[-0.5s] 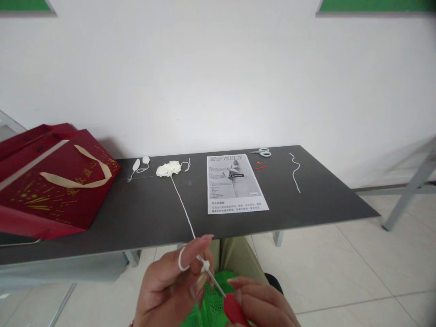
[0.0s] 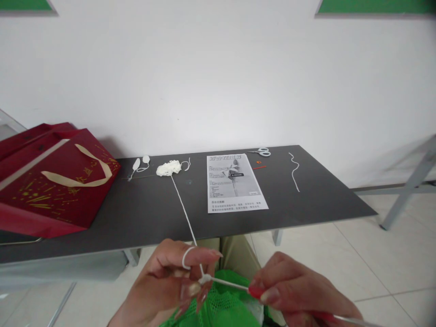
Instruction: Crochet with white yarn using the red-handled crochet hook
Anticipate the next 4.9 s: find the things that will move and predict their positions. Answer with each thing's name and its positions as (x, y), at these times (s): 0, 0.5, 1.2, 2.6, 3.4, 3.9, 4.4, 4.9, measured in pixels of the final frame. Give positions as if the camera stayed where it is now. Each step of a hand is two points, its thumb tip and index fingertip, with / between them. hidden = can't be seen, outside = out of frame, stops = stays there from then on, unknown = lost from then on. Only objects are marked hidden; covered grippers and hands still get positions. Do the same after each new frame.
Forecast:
red-handled crochet hook: (283, 301) (254, 250) (248, 248) hidden (263, 274) (259, 284) (272, 276) (268, 269)
white yarn crochet piece: (204, 280) (213, 274) (207, 256) (207, 245) (205, 262) (203, 273) (205, 281) (203, 280)
left hand: (208, 273)/(203, 256) (222, 263)/(222, 249) (216, 256)/(222, 242) (212, 242)/(206, 215) (211, 262)/(208, 223) (212, 281)/(211, 235) (211, 295)/(213, 243) (210, 284)/(211, 235)
right hand: (291, 317)/(268, 297) (260, 239)/(253, 245) (253, 237)/(246, 241) unknown

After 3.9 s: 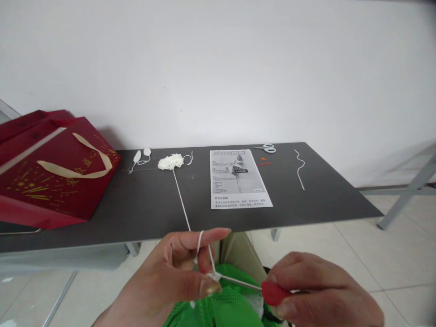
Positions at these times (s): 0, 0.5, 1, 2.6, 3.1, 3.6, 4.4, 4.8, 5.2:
red-handled crochet hook: (281, 295) (296, 287) (289, 277) hidden hidden (302, 309) (280, 279) (273, 271) (266, 267)
white yarn crochet piece: (214, 277) (216, 286) (215, 285) (210, 300) (214, 311) (212, 292) (215, 281) (215, 273) (212, 267)
left hand: (224, 287)/(221, 235) (223, 302)/(223, 243) (223, 291)/(221, 235) (220, 314)/(221, 245) (223, 323)/(222, 248) (223, 300)/(220, 234) (227, 277)/(215, 283) (225, 270)/(222, 259) (220, 262)/(209, 219)
right hand: outside/(279, 314) (297, 301)/(280, 295) (292, 288)/(281, 283) unknown

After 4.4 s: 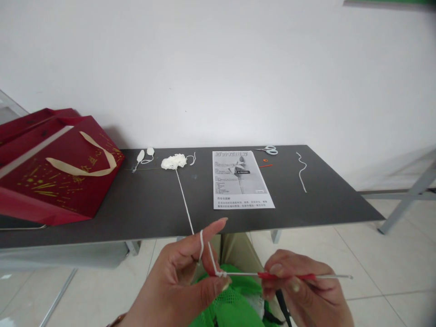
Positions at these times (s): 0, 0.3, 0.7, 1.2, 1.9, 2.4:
red-handled crochet hook: (286, 276) (279, 268) (272, 265) (270, 259) (264, 255) (260, 278)
white yarn crochet piece: (222, 276) (222, 269) (219, 264) (224, 265) (224, 255) (223, 261)
left hand: (234, 274)/(223, 278) (232, 267)/(229, 256) (226, 259)/(215, 218) (229, 257)/(212, 217) (227, 249)/(209, 219) (232, 263)/(224, 221)
right hand: (289, 281)/(281, 273) (280, 267)/(272, 259) (271, 258)/(264, 254) (265, 247)/(261, 252) (261, 251)/(255, 249) (261, 283)/(252, 279)

